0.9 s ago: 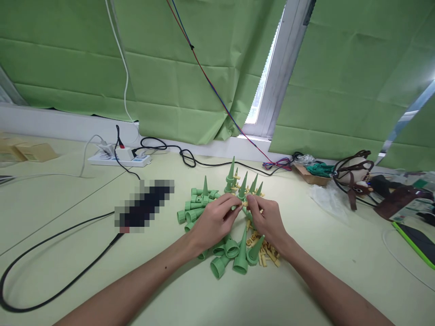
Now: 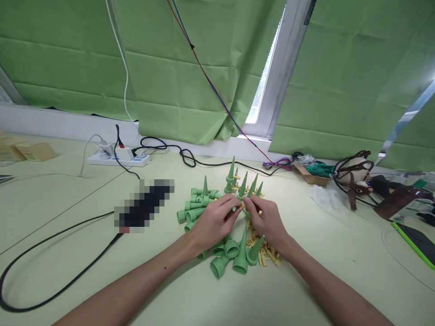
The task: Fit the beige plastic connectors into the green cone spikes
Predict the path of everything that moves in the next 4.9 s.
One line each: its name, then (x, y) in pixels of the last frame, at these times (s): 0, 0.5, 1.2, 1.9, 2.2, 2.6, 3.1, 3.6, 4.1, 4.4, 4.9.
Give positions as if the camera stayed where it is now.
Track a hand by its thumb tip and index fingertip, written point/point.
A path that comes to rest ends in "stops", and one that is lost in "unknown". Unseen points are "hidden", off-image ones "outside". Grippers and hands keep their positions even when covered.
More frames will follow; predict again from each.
right hand: (245, 199)/(253, 215) (245, 200)/(241, 195) (246, 200)/(243, 206) (244, 201)/(239, 201) (244, 202)/(240, 206) (244, 200)/(250, 214) (243, 202)/(241, 207) (244, 201)/(249, 214) (244, 201)/(244, 210) (244, 202)/(243, 210) (244, 201)/(253, 216)

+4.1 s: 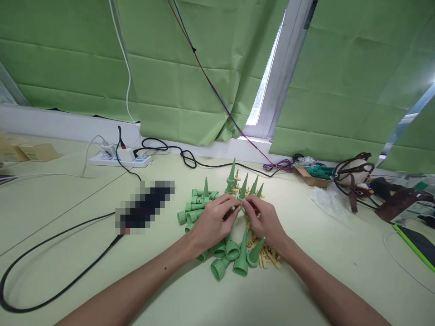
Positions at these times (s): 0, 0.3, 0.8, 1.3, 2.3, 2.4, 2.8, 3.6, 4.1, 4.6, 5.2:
right hand: (244, 202)/(245, 212) (245, 203)/(244, 211) (245, 202)/(254, 217) (244, 203)/(243, 212) (245, 204)/(244, 213) (244, 204)/(244, 213) (245, 204)/(246, 214) (244, 202)/(251, 217) (245, 202)/(243, 209) (245, 203)/(245, 214) (244, 203)/(253, 217)

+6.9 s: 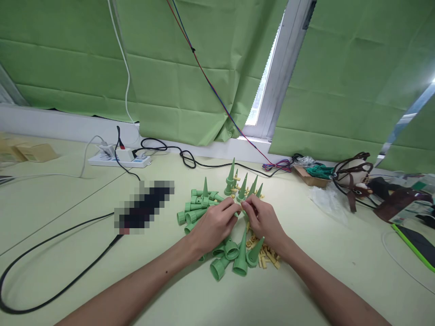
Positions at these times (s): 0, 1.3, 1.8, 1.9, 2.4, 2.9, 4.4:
green cone spike: (236, 214) (235, 215) (233, 211) (231, 209) (232, 207) (234, 210) (217, 187)
left hand: (236, 213)/(241, 215) (236, 214)/(240, 217) (235, 212)/(239, 214) (235, 210)/(241, 208) (234, 215)/(240, 199) (237, 214)/(244, 202) (251, 235)/(239, 246)
right hand: (243, 202)/(246, 212) (242, 204)/(244, 214) (242, 202)/(248, 215) (243, 200)/(246, 212) (241, 207)/(236, 204) (243, 204)/(246, 210) (219, 181)/(217, 187)

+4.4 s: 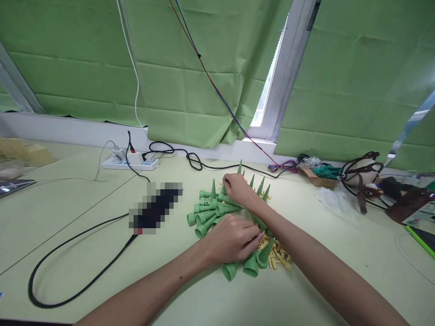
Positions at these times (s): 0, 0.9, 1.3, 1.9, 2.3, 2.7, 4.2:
left hand: (261, 235)/(249, 246) (262, 236)/(250, 246) (262, 237)/(250, 247) (261, 235)/(251, 243) (241, 206)/(245, 197) (243, 211)/(245, 207) (240, 201)/(237, 208)
right hand: (226, 182)/(225, 188) (229, 178)/(226, 173) (233, 197)/(231, 198) (240, 199)/(235, 200) (246, 197)/(245, 195) (251, 204)/(245, 198) (245, 207)/(237, 207)

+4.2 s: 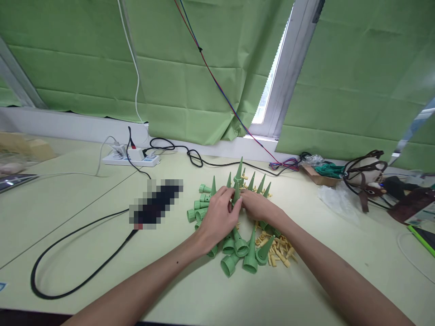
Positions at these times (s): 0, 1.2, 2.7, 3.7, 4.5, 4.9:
green cone spike: (237, 193) (236, 199) (239, 207) (239, 214) (239, 206) (239, 207)
left hand: (240, 198)/(237, 205) (244, 201)/(238, 210) (245, 206)/(247, 203) (242, 205)/(248, 207) (243, 209)/(240, 213) (244, 201)/(239, 206)
right hand: (245, 204)/(237, 204) (255, 204)/(249, 195) (254, 203)/(251, 206) (251, 205)/(251, 204) (254, 203)/(253, 207) (255, 202)/(251, 204)

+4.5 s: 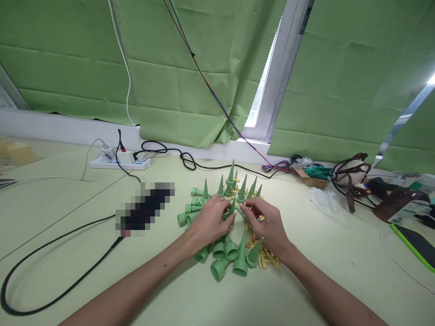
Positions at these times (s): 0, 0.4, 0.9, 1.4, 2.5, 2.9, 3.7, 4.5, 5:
green cone spike: (230, 210) (230, 210) (233, 202) (233, 202) (236, 211) (236, 215) (240, 207) (240, 205) (240, 203)
left hand: (234, 213)/(231, 217) (234, 204)/(230, 210) (235, 200)/(230, 207) (237, 202)/(234, 205) (237, 217)/(240, 210) (232, 218)/(241, 212) (237, 199)/(231, 214) (243, 208)/(235, 213) (240, 208)/(234, 209)

